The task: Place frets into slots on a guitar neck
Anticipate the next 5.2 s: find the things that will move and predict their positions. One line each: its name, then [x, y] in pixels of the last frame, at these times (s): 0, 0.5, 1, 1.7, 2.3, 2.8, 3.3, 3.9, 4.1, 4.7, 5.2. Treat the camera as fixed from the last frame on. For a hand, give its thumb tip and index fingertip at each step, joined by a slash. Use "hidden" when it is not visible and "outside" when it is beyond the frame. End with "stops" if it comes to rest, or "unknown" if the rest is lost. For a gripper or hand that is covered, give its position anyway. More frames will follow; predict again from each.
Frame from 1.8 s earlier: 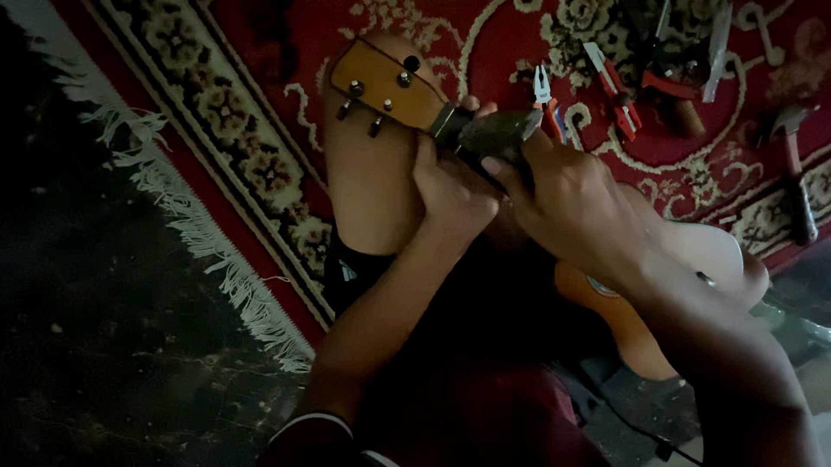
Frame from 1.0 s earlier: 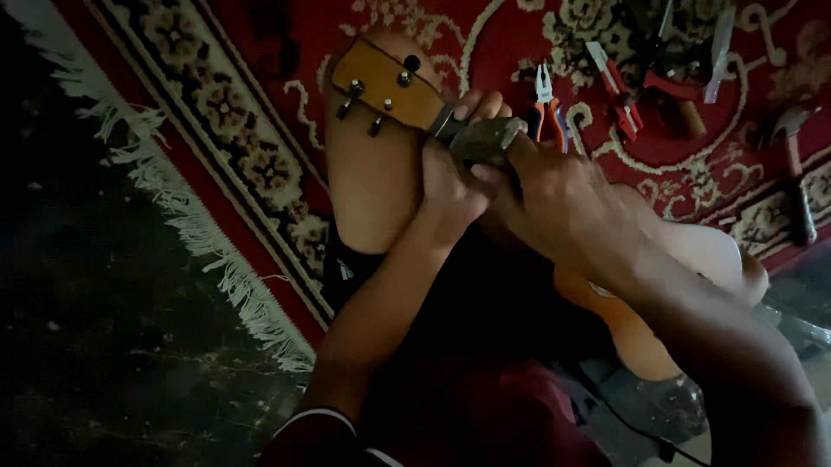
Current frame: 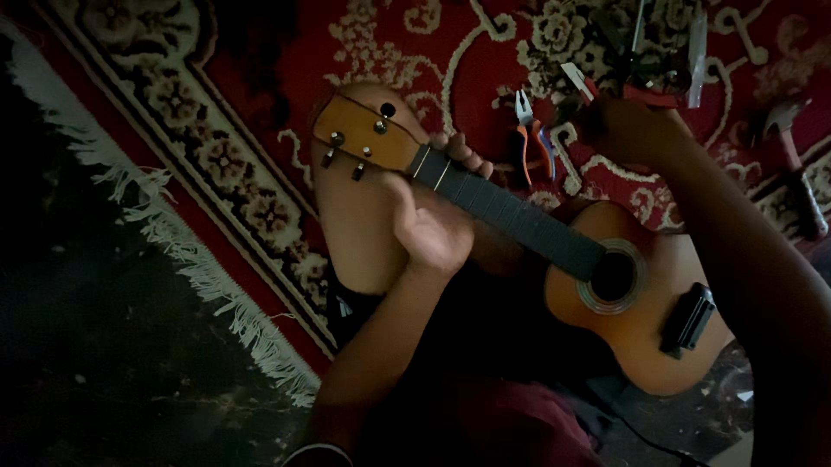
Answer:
small wooden guitar: [536, 231] [535, 226] [536, 221] [534, 231] [532, 209] [532, 211] [531, 243] [552, 255] stops
wooden-handled hammer: [621, 147] [608, 162] stops
brass fret wire: hidden hidden hidden hidden hidden hidden [510, 139] [487, 211] [486, 211] [475, 202] [478, 204]
left hand: [387, 174]/[444, 142] [447, 165]/[448, 132] [457, 156]/[454, 136] [451, 166]/[452, 156] [461, 145]/[461, 143] [457, 148]/[457, 139] [445, 221]/[463, 225] [482, 222]/[480, 210] [476, 225]/[472, 215] [461, 216]/[457, 214] [471, 220]/[463, 221]
right hand: [580, 125]/[595, 129] [584, 148]/[586, 136] [575, 152]/[591, 141] outside unknown

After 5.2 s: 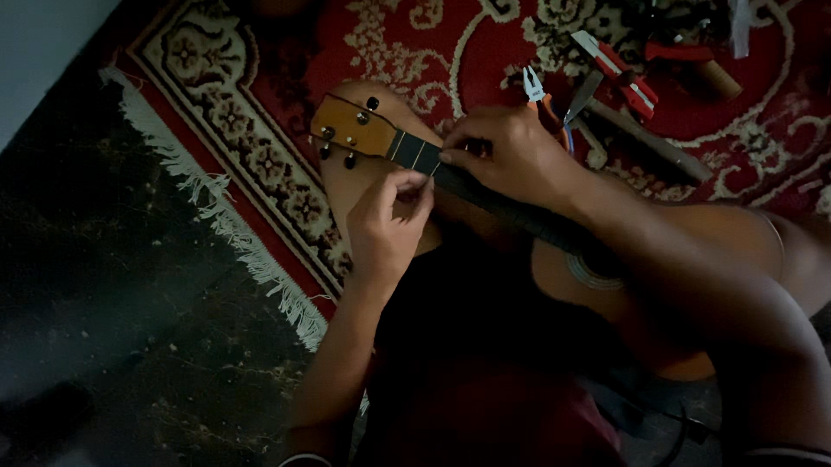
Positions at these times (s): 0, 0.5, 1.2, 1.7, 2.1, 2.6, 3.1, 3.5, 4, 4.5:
left hand: [433, 181]/[422, 181] [409, 189]/[404, 183] [432, 195]/[433, 182] [430, 195]/[432, 181] [425, 189]/[420, 179] [425, 185]/[416, 186] [427, 177]/[425, 174] [434, 173]/[432, 162] [443, 156]/[435, 154] [455, 153]/[445, 171]
right hand: [441, 148]/[443, 145] [439, 146]/[441, 144] [439, 146]/[444, 142] [439, 145]/[444, 142] [439, 148]/[444, 141] [440, 147]/[441, 140] [439, 149]/[444, 143] [458, 142]/[448, 140] [420, 192]/[434, 156] [427, 180]/[444, 150]

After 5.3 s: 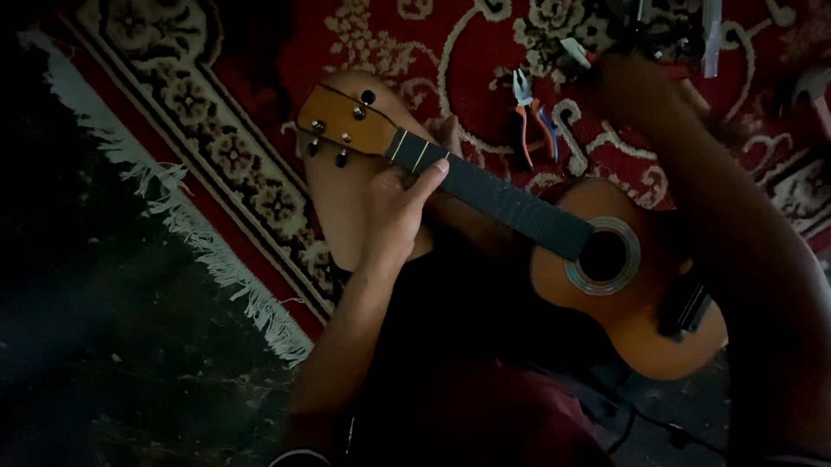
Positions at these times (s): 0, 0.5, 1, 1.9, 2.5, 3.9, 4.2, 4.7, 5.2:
wooden-handled hammer: [656, 110] [551, 178] [547, 185] [549, 183] [542, 191] [545, 196] [623, 132] [655, 122] [632, 139]
left hand: [442, 164]/[447, 166] [441, 165]/[442, 167] [436, 170]/[440, 164] [435, 167]/[439, 178] [423, 176]/[435, 139] [427, 189]/[431, 152] [425, 185]/[439, 167] [438, 171]/[433, 148] [444, 187]/[468, 131]
right hand: [578, 84]/[601, 100] [474, 163]/[502, 156] [470, 167]/[502, 167] [467, 161]/[491, 149] [466, 176]/[497, 172] [473, 178]/[488, 164] [546, 101]/[566, 106] [614, 124]/[604, 124] [603, 137]/[596, 130]

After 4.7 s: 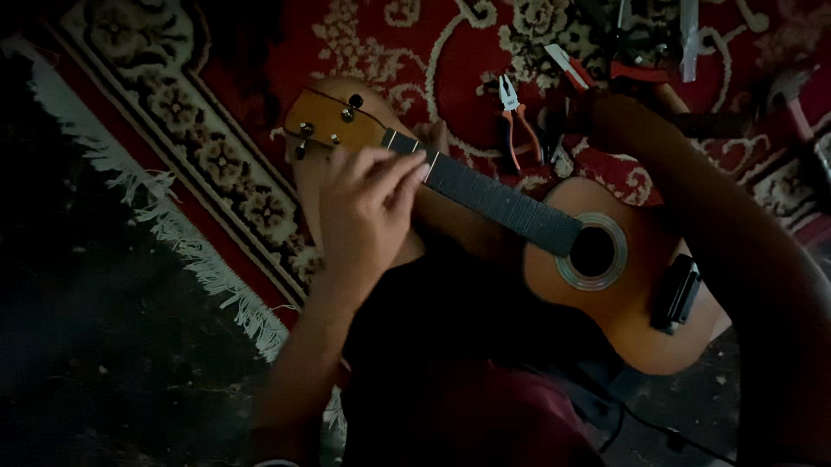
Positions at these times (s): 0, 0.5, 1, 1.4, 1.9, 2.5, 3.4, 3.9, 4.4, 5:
small wooden guitar: [512, 210] [515, 210] [510, 214] [508, 209] [510, 213] [511, 213] [506, 212] [511, 217] [513, 208] [491, 188]
wooden-handled hammer: [636, 125] [614, 142] stops
brass fret wire: [430, 166] [433, 164] [428, 169] [426, 165] [428, 172] [427, 171] [426, 171] [424, 177] [418, 170] [412, 134]
left hand: [425, 173]/[420, 151] [432, 189]/[454, 134] [421, 196]/[448, 153] [423, 189]/[447, 147] [424, 176]/[436, 176] [417, 192]/[434, 164] [396, 191]/[395, 187] [397, 148]/[409, 143] [362, 105]/[395, 131] [355, 88]/[399, 92]
right hand: [597, 127]/[588, 127] [587, 140]/[581, 133] [561, 134]/[565, 135] [489, 134]/[524, 130] [491, 157]/[528, 142] [493, 162]/[530, 131] [449, 205]/[459, 176] [458, 232]/[462, 164] [460, 217]/[466, 157] [445, 184]/[452, 135]

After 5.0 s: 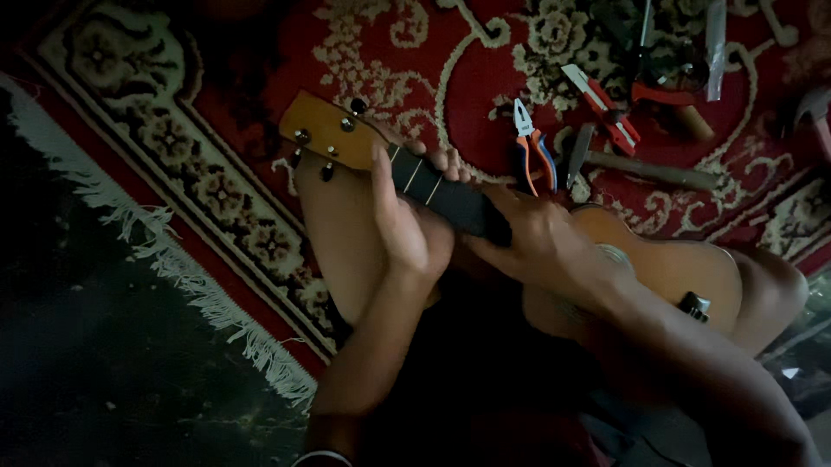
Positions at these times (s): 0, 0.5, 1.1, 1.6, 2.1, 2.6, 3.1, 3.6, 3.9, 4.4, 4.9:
small wooden guitar: [515, 236] [511, 232] [512, 231] [506, 237] [499, 248] stops
brass fret wire: [434, 189] [435, 184] [433, 185] [424, 207] [419, 228] [455, 196] [464, 206] [454, 207] [460, 251] [465, 269] [454, 277]
orange and blue pliers: [530, 141] [530, 141] [530, 141] [530, 141] [530, 141] [530, 141] [530, 140] [545, 113] [537, 237] [531, 275] [527, 295]
left hand: [374, 148]/[422, 151] [438, 179]/[435, 151] [420, 181]/[426, 148] [376, 191]/[400, 155] [405, 266]/[387, 251] [453, 211]/[448, 193] [471, 233]/[459, 194] [455, 218]/[456, 196] [431, 254]/[465, 240] [471, 287]/[499, 287] [460, 284]/[452, 272]
right hand: [468, 237]/[475, 182] [467, 235]/[473, 178] [455, 225]/[468, 178] [411, 224]/[426, 179] [416, 241]/[427, 203] [500, 151]/[523, 115] [511, 170]/[551, 152] [533, 145]/[561, 176] [529, 274]/[557, 290] [533, 324]/[536, 322] [524, 335]/[525, 352]

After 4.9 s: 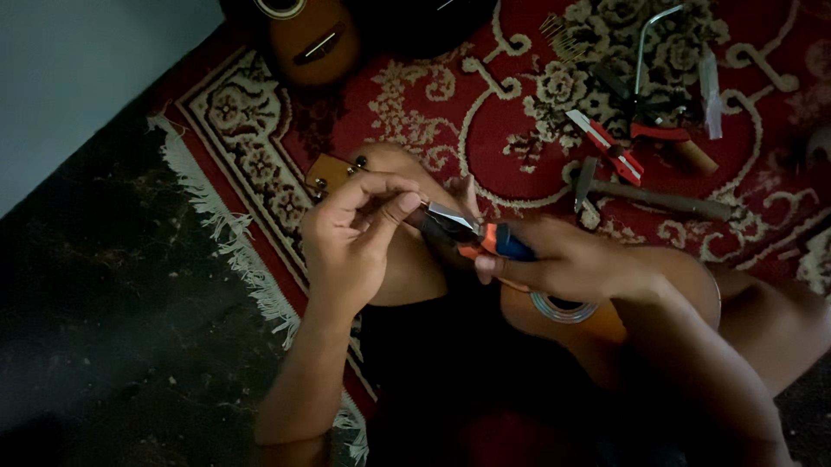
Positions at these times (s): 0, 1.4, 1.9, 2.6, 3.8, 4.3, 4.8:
brass fret wire: [423, 202] [417, 204] [413, 205] [407, 207] [394, 181] [415, 191] [428, 203]
orange and blue pliers: [488, 237] [479, 238] [475, 240] [470, 243] [482, 233] stops
left hand: [420, 194]/[417, 190] [411, 198]/[407, 195] [407, 198]/[403, 200] [402, 200]/[398, 202] [398, 189]/[398, 166] [404, 197]/[397, 145] [400, 199]/[431, 160]
right hand: [481, 262]/[487, 284] [470, 261]/[481, 264] [469, 272]/[472, 250] [463, 267]/[462, 246] [472, 250]/[501, 267] [472, 251]/[501, 278] [478, 262]/[509, 283]

